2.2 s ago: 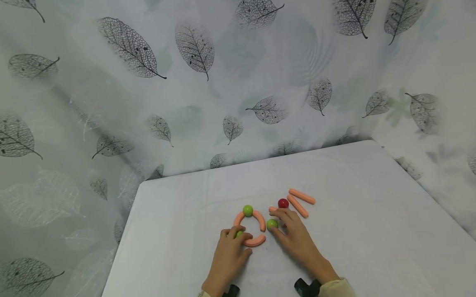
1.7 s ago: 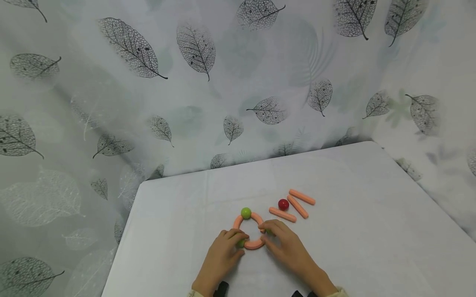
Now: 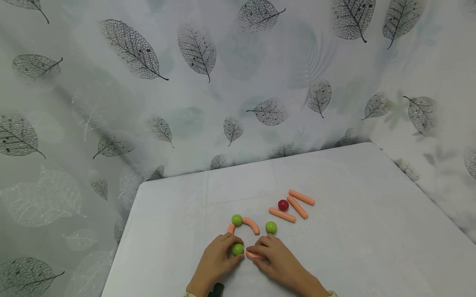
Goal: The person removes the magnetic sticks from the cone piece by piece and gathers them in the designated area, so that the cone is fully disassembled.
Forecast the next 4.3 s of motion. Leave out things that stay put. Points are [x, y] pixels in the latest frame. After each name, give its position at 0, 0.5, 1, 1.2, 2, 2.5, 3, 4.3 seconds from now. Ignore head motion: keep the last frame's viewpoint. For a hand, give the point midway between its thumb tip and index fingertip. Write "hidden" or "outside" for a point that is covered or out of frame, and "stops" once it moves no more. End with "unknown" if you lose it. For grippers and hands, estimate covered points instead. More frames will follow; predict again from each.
green ball: [237, 220] [235, 218] [229, 218] [229, 218] [227, 220] [220, 229] [221, 233] [218, 236]
green ball: [237, 249] [235, 247] [233, 244] [233, 246] [235, 247] [240, 248] [244, 248] [250, 248]
curved peach magnetic stick: [254, 256] [260, 249] [263, 245] [263, 245] [274, 243] stops
curved peach magnetic stick: [231, 230] [228, 229] [225, 228] [225, 228] [224, 234] [227, 245] [229, 248] [230, 249]
curved peach magnetic stick: [252, 224] [250, 223] [244, 219] [244, 219] [242, 219] [234, 221] [233, 222] [230, 225]
left hand: [245, 252] [243, 249] [240, 244] [234, 239] [230, 243] [233, 250] stops
right hand: [251, 256] [258, 248] [261, 244] [261, 244] [247, 253] stops

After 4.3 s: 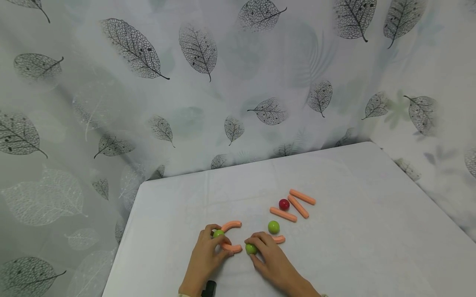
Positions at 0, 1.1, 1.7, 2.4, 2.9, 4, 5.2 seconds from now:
green ball: [219, 235] [222, 242] [223, 243] [224, 242] [224, 242] [227, 244] [230, 247]
green ball: [251, 247] [260, 228] [258, 230] [290, 221] [293, 230] hidden [296, 230]
curved peach magnetic stick: [231, 248] [237, 250] [239, 249] [240, 245] [241, 244] [244, 245] [244, 249]
right hand: [249, 251] [260, 231] [258, 232] [290, 223] [295, 231] [282, 232] [247, 249]

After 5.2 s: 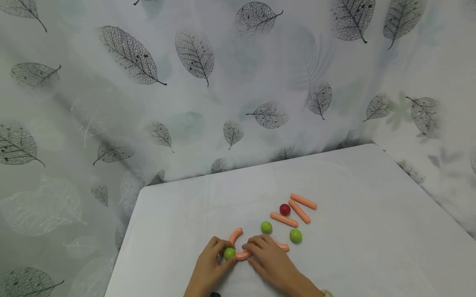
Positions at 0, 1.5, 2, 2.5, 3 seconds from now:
green ball: [230, 253] [225, 250] [230, 243] [234, 234] [231, 230]
curved peach magnetic stick: [235, 235] [234, 233] [242, 230] [243, 226] [245, 207]
left hand: [239, 254] [233, 252] [237, 245] [240, 236] [238, 232]
right hand: [247, 255] [248, 251] [242, 231] [242, 227] [243, 210]

